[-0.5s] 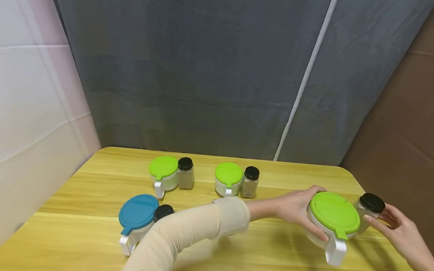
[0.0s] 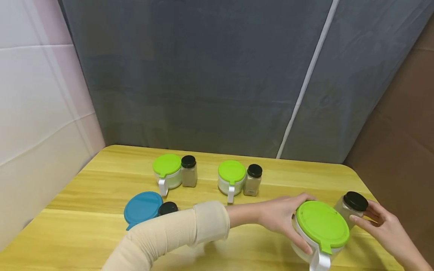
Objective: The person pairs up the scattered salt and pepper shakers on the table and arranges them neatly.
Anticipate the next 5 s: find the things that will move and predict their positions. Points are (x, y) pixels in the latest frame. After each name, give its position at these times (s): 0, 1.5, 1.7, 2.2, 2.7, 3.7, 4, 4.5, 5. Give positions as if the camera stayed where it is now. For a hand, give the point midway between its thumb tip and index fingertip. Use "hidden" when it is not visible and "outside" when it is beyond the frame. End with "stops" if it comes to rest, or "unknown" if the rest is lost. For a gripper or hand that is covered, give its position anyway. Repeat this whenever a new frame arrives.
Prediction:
seasoning pot with green lid: (319, 233) (266, 238) (261, 236) (253, 233) (247, 230) (242, 227) (238, 225) (231, 224) hidden
glass shaker with black cap: (351, 210) (303, 228) (297, 231) (286, 233) (276, 231) (269, 229) (265, 228) (257, 225) hidden
left hand: (303, 223) (253, 229) (249, 229) (241, 228) (235, 225) (228, 221) (225, 217) (217, 216) unknown
right hand: (341, 208) (298, 222) (292, 224) (280, 227) (269, 225) (261, 223) (257, 223) (249, 221) unknown

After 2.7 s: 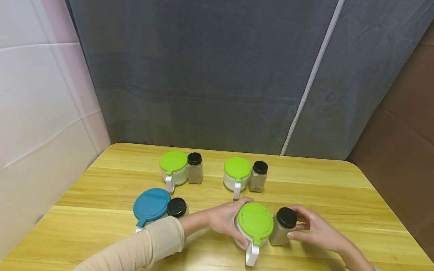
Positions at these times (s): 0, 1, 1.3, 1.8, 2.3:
seasoning pot with green lid: (254, 226) (248, 223) (245, 221) (238, 220) hidden
glass shaker with black cap: (283, 227) (276, 225) (271, 223) (263, 221) hidden
left hand: (242, 221) (235, 217) (232, 213) (224, 212) unknown
right hand: (276, 221) (268, 219) (264, 218) (255, 217) unknown

